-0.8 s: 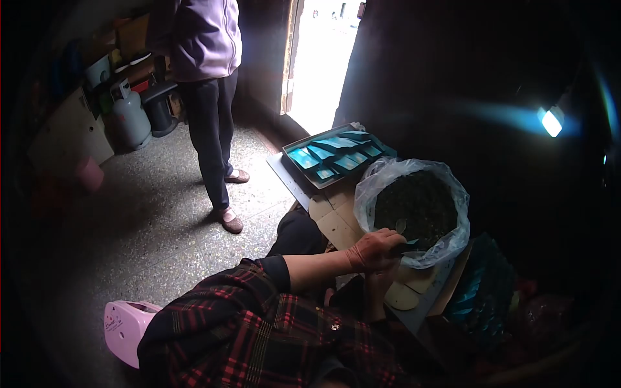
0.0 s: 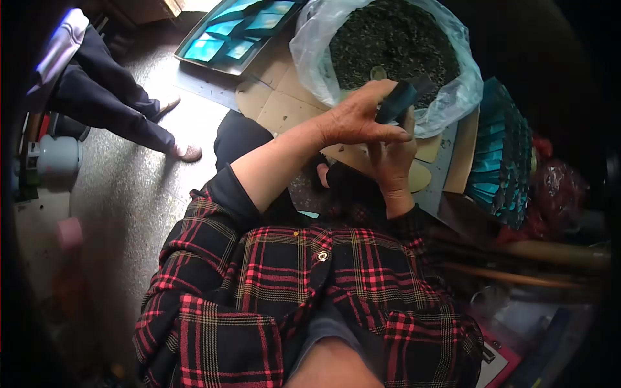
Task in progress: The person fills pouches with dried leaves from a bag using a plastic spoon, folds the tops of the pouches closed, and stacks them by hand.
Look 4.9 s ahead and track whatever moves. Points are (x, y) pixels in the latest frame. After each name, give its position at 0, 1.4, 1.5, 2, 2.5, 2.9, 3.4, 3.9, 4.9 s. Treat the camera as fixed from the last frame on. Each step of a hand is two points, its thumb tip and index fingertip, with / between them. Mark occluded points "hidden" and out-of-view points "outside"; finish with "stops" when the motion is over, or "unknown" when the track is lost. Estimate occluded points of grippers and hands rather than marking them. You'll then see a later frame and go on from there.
teal foil pouch: (398, 101) (361, 50) (360, 50) (361, 54) (353, 60) (355, 59) (361, 59) (368, 60) (371, 64)
left hand: (398, 137)/(404, 89) (375, 86)/(357, 35) (374, 87)/(355, 36) (372, 91)/(354, 43) (371, 91)/(361, 44) (370, 89)/(357, 44) (368, 86)/(355, 43) (365, 84)/(359, 40) (367, 94)/(360, 49)
right hand: (361, 127)/(392, 102) (521, 146)/(504, 5) (492, 136)/(483, 9) (454, 116)/(462, 25) unknown

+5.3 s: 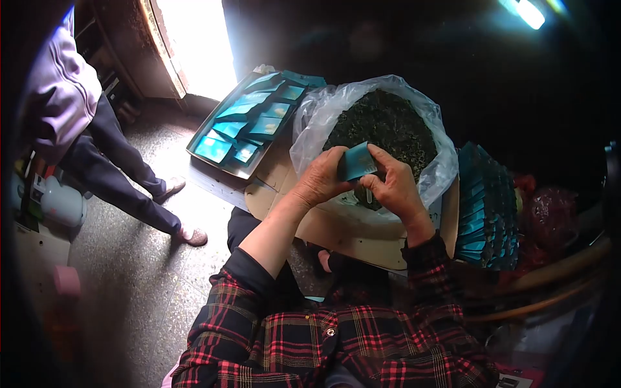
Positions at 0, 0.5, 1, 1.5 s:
teal foil pouch: (356, 162) (351, 164) (351, 159) (336, 146)
left hand: (354, 185)/(348, 153) (351, 182)/(345, 153) (350, 179)/(344, 152) (343, 169)/(331, 142)
right hand: (363, 180)/(368, 150) (355, 179)/(350, 161) (385, 169)/(383, 152) (371, 196)/(366, 190)

